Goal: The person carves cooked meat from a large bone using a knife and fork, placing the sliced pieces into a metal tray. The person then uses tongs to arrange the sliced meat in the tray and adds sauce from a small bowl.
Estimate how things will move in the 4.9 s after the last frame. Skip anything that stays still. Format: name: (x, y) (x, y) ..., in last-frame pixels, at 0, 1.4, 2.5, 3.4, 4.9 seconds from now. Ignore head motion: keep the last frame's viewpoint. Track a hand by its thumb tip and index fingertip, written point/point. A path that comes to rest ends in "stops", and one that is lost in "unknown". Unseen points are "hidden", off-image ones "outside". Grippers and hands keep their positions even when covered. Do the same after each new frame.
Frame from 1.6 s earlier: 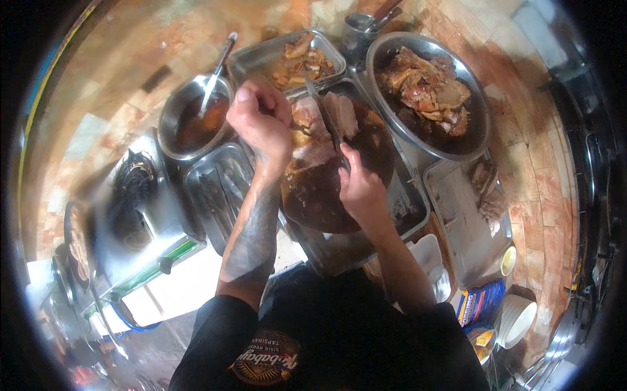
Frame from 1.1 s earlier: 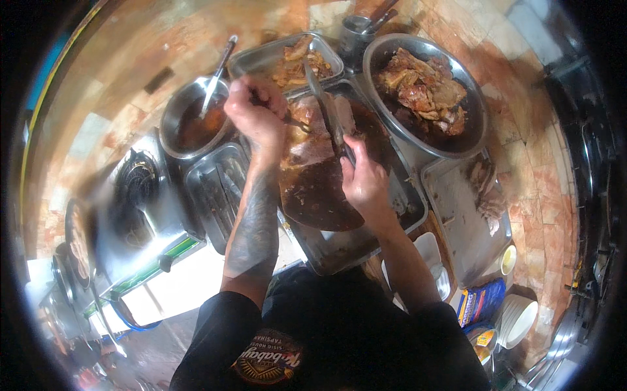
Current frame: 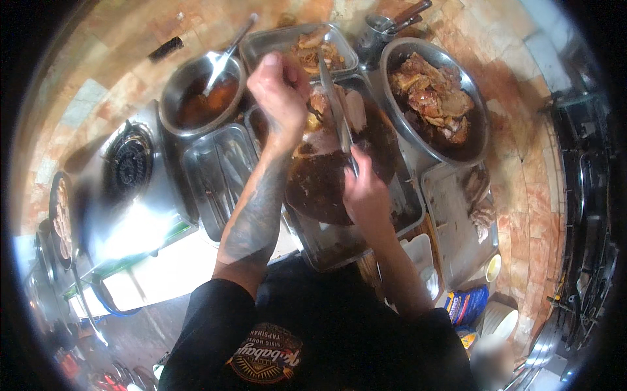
large kitchen knife: (337, 112) (334, 98) (353, 136) (438, 116) (367, 167)
black-handled carving fork: (310, 108) hidden hidden (283, 102) (231, 106)
bone-in chunk of cooked meat: (317, 122) (324, 122) hidden (313, 126) (303, 125)
left hand: (267, 55)/(291, 77) (288, 51)/(308, 81) (323, 52)/(330, 62) (226, 68)/(254, 58) (96, 283)/(95, 279)
right hand: (349, 173)/(356, 151) (343, 148)/(350, 127) (363, 158)/(367, 137) (413, 184)/(437, 168) (319, 189)/(322, 168)

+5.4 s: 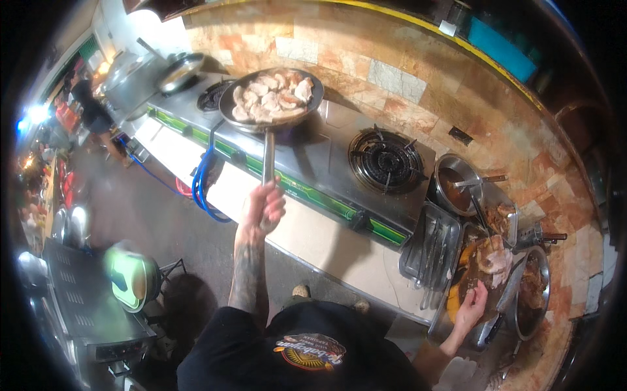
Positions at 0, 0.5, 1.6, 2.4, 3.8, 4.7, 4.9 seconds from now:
large kitchen knife: (507, 293) (507, 293) (507, 293) hidden (520, 293) (523, 248) (519, 262)
black-handled carving fork: (482, 215) (482, 215) (482, 215) hidden (494, 227) hidden hidden
left hand: (271, 177)/(279, 173) (249, 178)/(259, 172) (219, 161)/(223, 168) (230, 151)/(230, 153) (507, 187)/(506, 199) (529, 223)/(520, 234) (529, 222)/(520, 235)
right hand: (472, 292)/(480, 282) (460, 280)/(468, 271) (436, 290)/(445, 280) (440, 318)/(447, 310) (496, 316)/(507, 303) (500, 273)/(508, 266) (490, 296)/(500, 287)

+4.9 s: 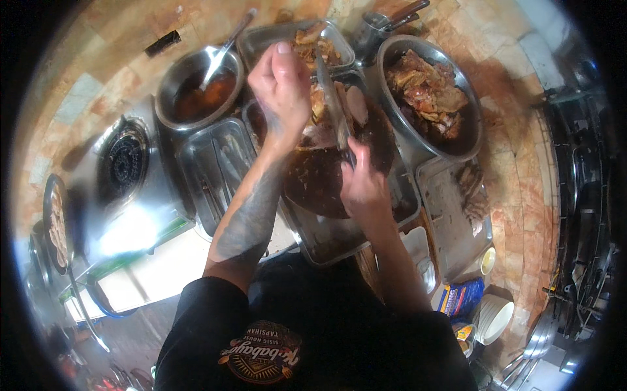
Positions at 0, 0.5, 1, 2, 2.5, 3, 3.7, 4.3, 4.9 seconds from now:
large kitchen knife: (335, 106) (339, 126) (339, 132) (322, 97) (337, 86) (334, 113) (321, 88) (321, 104) (346, 41)
bone-in chunk of cooked meat: (315, 117) (316, 118) (309, 117) (311, 118) (308, 121) (280, 138) (306, 123) (307, 119) (312, 116)
left hand: (280, 45)/(294, 71) (285, 47)/(295, 69) (275, 40)/(286, 64) (284, 49)/(296, 74) (268, 50)/(285, 76) (222, 59)/(242, 79) (272, 56)/(289, 78) (272, 45)/(289, 62) (277, 48)/(291, 71)
right hand: (347, 169)/(355, 144) (350, 178)/(354, 159) (347, 188)/(353, 166) (335, 139)/(341, 123) (346, 146)/(354, 122) (342, 160)/(349, 137) (334, 135)/(341, 111) (339, 163)/(344, 138) (341, 103)/(357, 78)

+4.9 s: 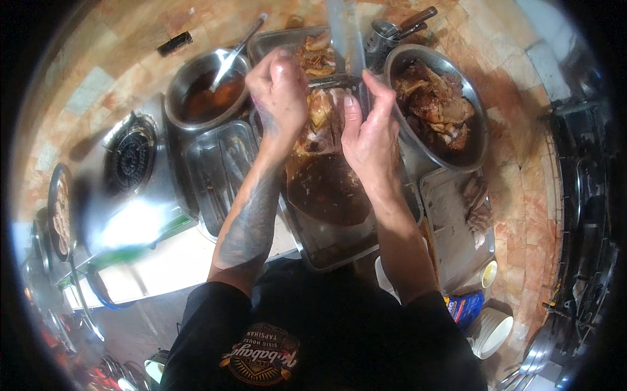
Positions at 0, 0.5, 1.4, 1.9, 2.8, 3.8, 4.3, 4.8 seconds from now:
large kitchen knife: (351, 49) (326, 77) (324, 115) (325, 115) (323, 126) (332, 89) (327, 103) (327, 139)
bone-in chunk of cooked meat: (317, 122) (315, 123) (302, 126) (301, 126) (297, 123) (304, 122) (300, 126) (291, 124)
left hand: (283, 54)/(296, 77) (268, 62)/(282, 82) (231, 61)/(243, 79) (262, 55)/(279, 75) (239, 64)/(255, 83) (260, 58)/(278, 80) (242, 65)/(257, 83) (247, 60)/(269, 77)
right hand: (345, 111)/(362, 86) (339, 132)/(351, 109) (343, 164)/(350, 140) (340, 178)/(346, 154) (332, 180)/(338, 157) (335, 156)/(345, 132) (339, 160)/(347, 135) (338, 192)/(345, 169)

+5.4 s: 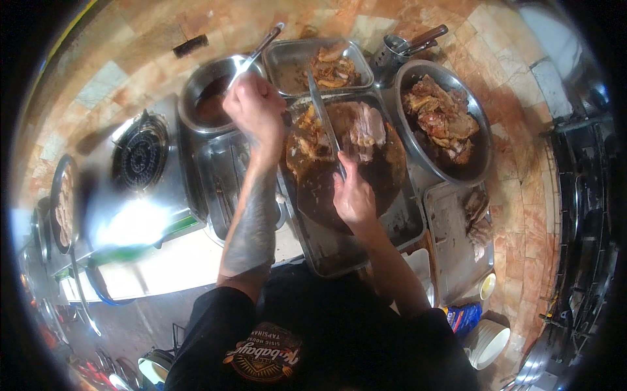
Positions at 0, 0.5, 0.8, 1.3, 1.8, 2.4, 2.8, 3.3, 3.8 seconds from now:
large kitchen knife: (325, 122) (318, 110) (330, 99) (330, 107) (334, 151) (331, 67) (325, 78) (321, 129) (446, 131)
black-handled carving fork: (287, 119) (288, 122) (289, 124) (290, 127) (283, 120) (272, 129) (265, 135) (255, 143) hidden
bone-in chunk of cooked meat: (308, 135) (314, 139) (317, 137) (311, 138) (301, 141) (314, 137) (313, 137) (297, 154) (487, 124)
left hand: (237, 69)/(257, 87) (270, 73)/(288, 96) (270, 79)/(288, 100) (240, 84)/(259, 103) (240, 80)/(258, 95) (243, 84)/(261, 103) (247, 85)/(268, 106) (203, 93)/(219, 109) (496, 60)/(477, 76)
right hand: (337, 177)/(344, 154) (336, 156)/(341, 135) (344, 157)/(354, 133) (341, 168)/(349, 142) (350, 197)/(354, 170) (344, 142)/(356, 116) (345, 141)/(353, 113) (342, 168)/(348, 143) (440, 158)/(457, 142)

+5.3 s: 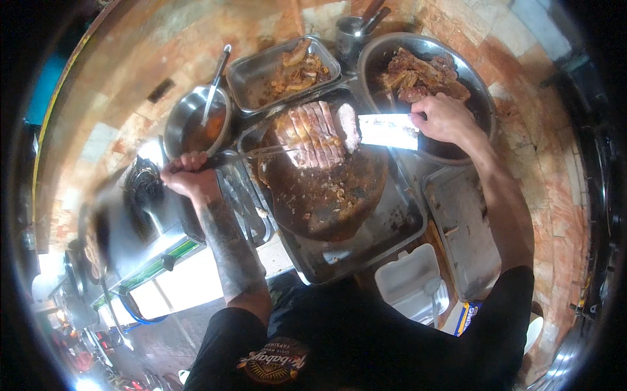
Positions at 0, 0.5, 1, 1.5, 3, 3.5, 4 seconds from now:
large kitchen knife: (384, 130) (381, 147) (402, 195) (463, 252) (353, 213) (325, 105) (404, 99)
black-handled carving fork: (238, 156) (244, 135) (295, 107) (461, 173) (216, 229) (172, 247) (179, 232)
bunch of meat slices: (315, 135) (312, 139) (349, 156) (462, 215) (482, 232) stops
left hand: (169, 162)/(178, 168) (177, 114)/(187, 125) (247, 45)/(254, 60) (464, 107)/(461, 123) (196, 238)/(176, 206) (157, 247)/(144, 223) (145, 208)/(151, 182)
right hand: (417, 117)/(418, 118) (413, 143)/(417, 142) (427, 209)/(432, 208) (479, 266)/(477, 268) (396, 241)/(395, 219) (354, 141)/(357, 122) (392, 178)/(414, 158)

